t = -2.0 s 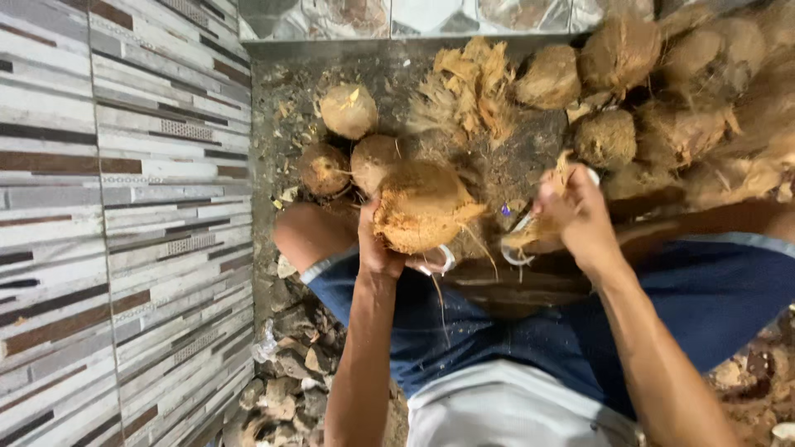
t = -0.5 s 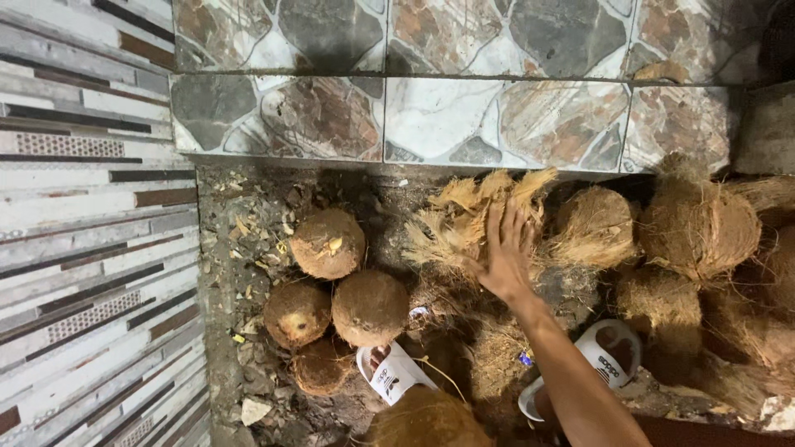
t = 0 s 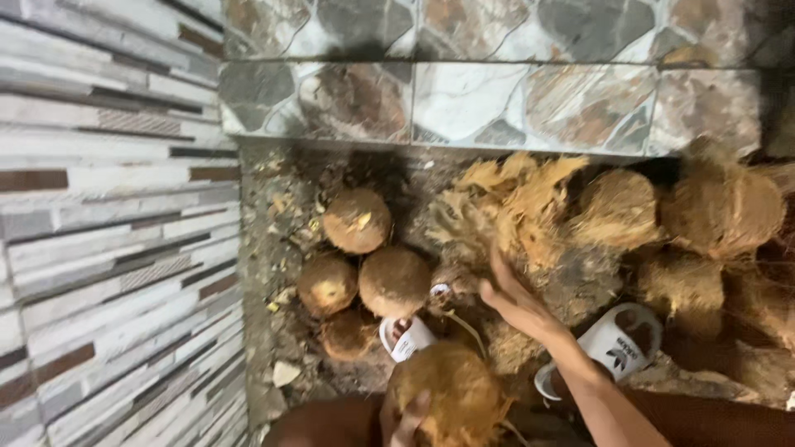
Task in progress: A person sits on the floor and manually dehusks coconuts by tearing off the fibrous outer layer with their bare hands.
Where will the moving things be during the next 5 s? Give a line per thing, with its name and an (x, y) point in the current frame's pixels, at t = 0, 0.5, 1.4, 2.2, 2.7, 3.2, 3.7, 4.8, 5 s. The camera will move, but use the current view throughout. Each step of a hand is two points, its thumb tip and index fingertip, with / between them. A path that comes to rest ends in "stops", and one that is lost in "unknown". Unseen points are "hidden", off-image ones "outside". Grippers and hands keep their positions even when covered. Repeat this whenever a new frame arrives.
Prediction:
orange-brown dehusked coconut: hidden (458, 385) (420, 227) (419, 222) (426, 228) stops
right hand: (481, 288)/(497, 246) (471, 409)/(471, 335) (414, 239)/(445, 228) (423, 261)/(446, 228) (445, 367)/(449, 336) (545, 413)/(536, 399) (694, 400)/(712, 363) (695, 277)/(756, 258) (749, 269)/(788, 268)

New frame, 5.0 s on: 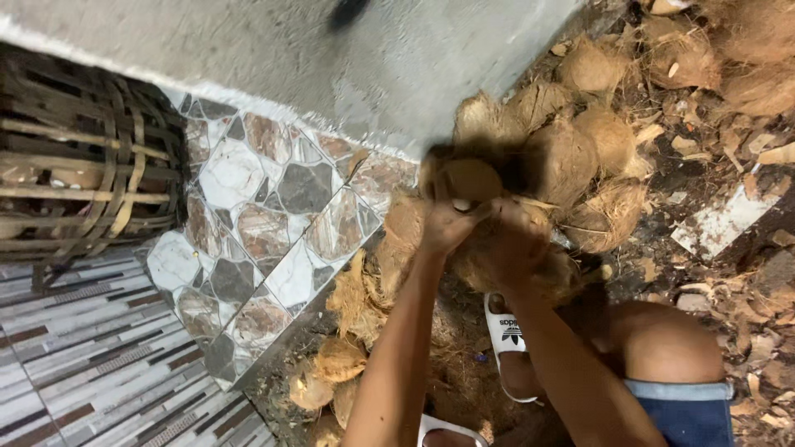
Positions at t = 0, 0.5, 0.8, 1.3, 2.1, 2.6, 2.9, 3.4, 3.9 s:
large hairy coconut: (466, 183) (467, 188) (470, 192) (434, 315) outside outside outside outside outside
left hand: (498, 205)/(443, 172) (500, 193)/(445, 169) (510, 203)/(443, 176) (452, 349)/(397, 319) outside outside outside outside outside
right hand: (473, 231)/(494, 207) (470, 235)/(509, 199) (466, 241)/(506, 203) (445, 250)/(479, 223) outside outside outside outside outside

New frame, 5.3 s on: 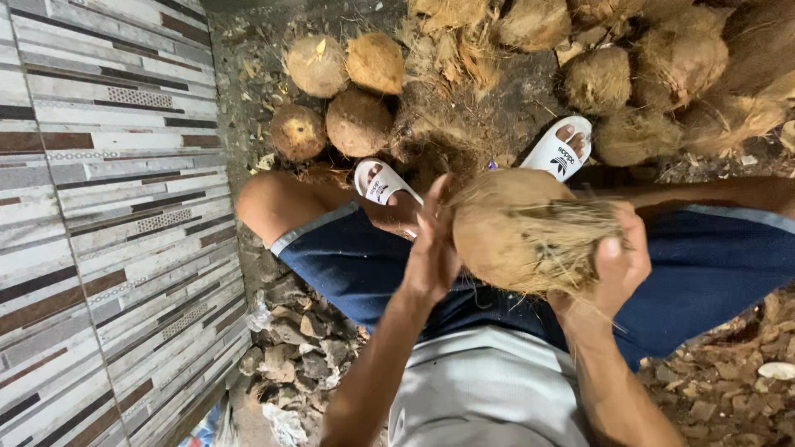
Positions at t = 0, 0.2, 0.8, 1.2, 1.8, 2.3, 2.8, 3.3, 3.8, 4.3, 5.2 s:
large hairy coconut: (522, 231) (529, 225) (517, 265) (518, 243) (501, 258) (499, 262) (498, 262) (494, 261) (488, 265) (407, 236) (448, 239)
dark tuft of husk fiber: hidden hidden hidden hidden (540, 242) (539, 236) (560, 231) (579, 218) (663, 214) (565, 153) (483, 102)
left hand: (424, 227)/(453, 179) (493, 255)/(474, 190) (466, 196)/(502, 214) (492, 308)/(474, 197) (455, 263)/(464, 217) (433, 245)/(469, 211) (449, 249)/(459, 201) (463, 271)/(470, 216) (446, 249)/(451, 233) (356, 215)/(414, 190) (401, 237)/(402, 241)
right hand: (606, 251)/(601, 224) (610, 247)/(615, 227) (577, 237)/(544, 200) (594, 232)/(579, 208) (554, 302)/(543, 228) (575, 236)/(538, 222) (556, 223)/(544, 239) (622, 202)/(579, 207) (721, 205)/(677, 209) outside (485, 77)/(498, 93)

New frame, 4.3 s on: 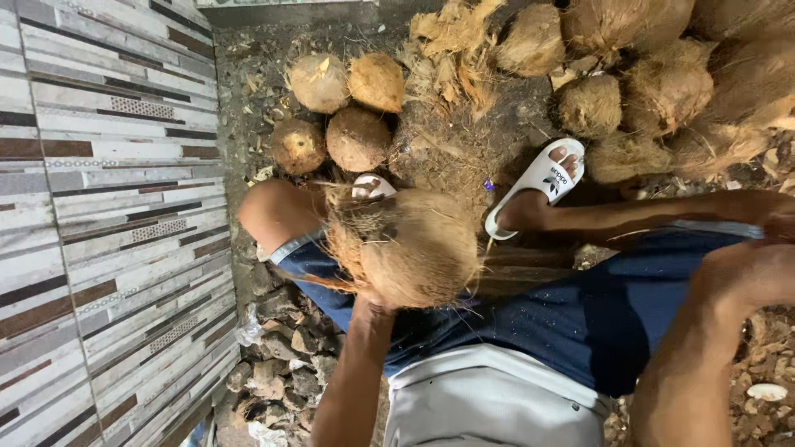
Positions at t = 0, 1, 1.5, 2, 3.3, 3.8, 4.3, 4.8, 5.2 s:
large hairy coconut: (407, 248) (446, 252) (448, 278) (450, 299) (505, 250) (468, 226) (472, 232) (482, 238) (481, 241)
dark tuft of husk fiber: (565, 171) (482, 119) (469, 47) (459, 63) hidden hidden hidden hidden hidden
left hand: (357, 227)/(415, 203) (399, 250)/(400, 253) unknown
right hand: outside (485, 95)/(497, 111) (466, 32)/(496, 20) (456, 36)/(499, 23) (556, 223)/(506, 192) (550, 270)/(537, 244) (542, 230)/(519, 257) (573, 237)/(536, 236) (540, 248)/(532, 283)

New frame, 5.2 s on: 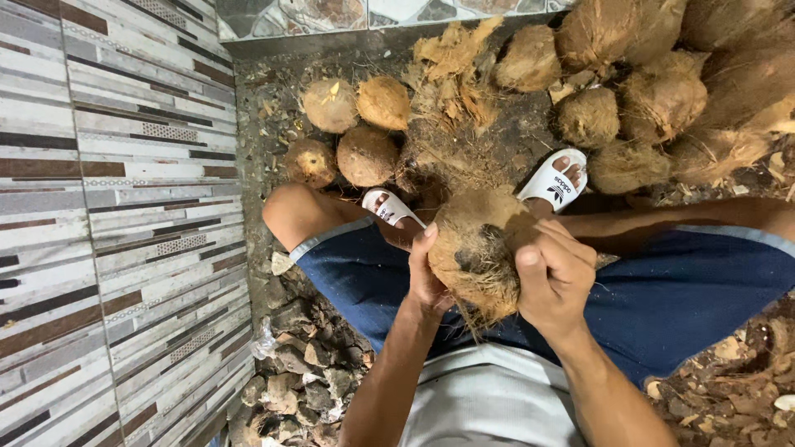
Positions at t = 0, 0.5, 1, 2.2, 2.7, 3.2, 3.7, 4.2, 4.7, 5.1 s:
large hairy coconut: (482, 251) (483, 249) (487, 245) (485, 246) (495, 254) (502, 241) (494, 241) (495, 243) (500, 238) (503, 245)
left hand: (443, 231)/(449, 214) (450, 222)/(462, 210) (443, 217)/(465, 214) (441, 220)/(480, 218) (461, 212)/(500, 223) (472, 255)/(459, 194) (502, 253)/(469, 198) (501, 223)/(459, 199) (488, 234)/(477, 211) (481, 223)/(470, 213)
right hand: (533, 253)/(530, 288) (537, 252)/(518, 277) (580, 229)/(544, 269) (557, 240)/(524, 266) (614, 209)/(588, 270) (606, 202)/(580, 260) (581, 228)/(566, 275) (561, 270)/(523, 211) (575, 247)/(554, 280) (522, 274)/(503, 221)

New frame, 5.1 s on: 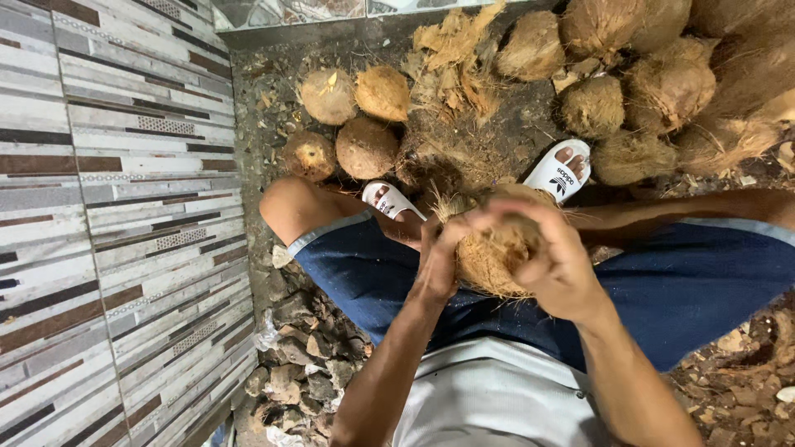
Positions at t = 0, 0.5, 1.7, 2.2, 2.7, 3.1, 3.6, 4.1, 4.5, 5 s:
large hairy coconut: (502, 238) (512, 246) (505, 234) (510, 233) (510, 232) (519, 235) (511, 219) (507, 204) (501, 200) (500, 214)
left hand: (480, 215)/(469, 204) (489, 218)/(482, 203) (496, 235)/(483, 193) (497, 210)/(511, 202) (496, 202)/(496, 188) (493, 195)/(508, 192) (476, 190)/(498, 178) (472, 171)/(497, 167) (466, 178)/(459, 171) (464, 200)/(482, 186)
right hand: (520, 269)/(502, 215) (572, 245)/(541, 279) (560, 234)/(531, 240) (559, 234)/(563, 213) (526, 251)/(522, 246) (601, 210)/(586, 240) (515, 239)/(534, 255) (568, 185)/(565, 219) (545, 218)/(550, 206) (509, 262)/(519, 270)

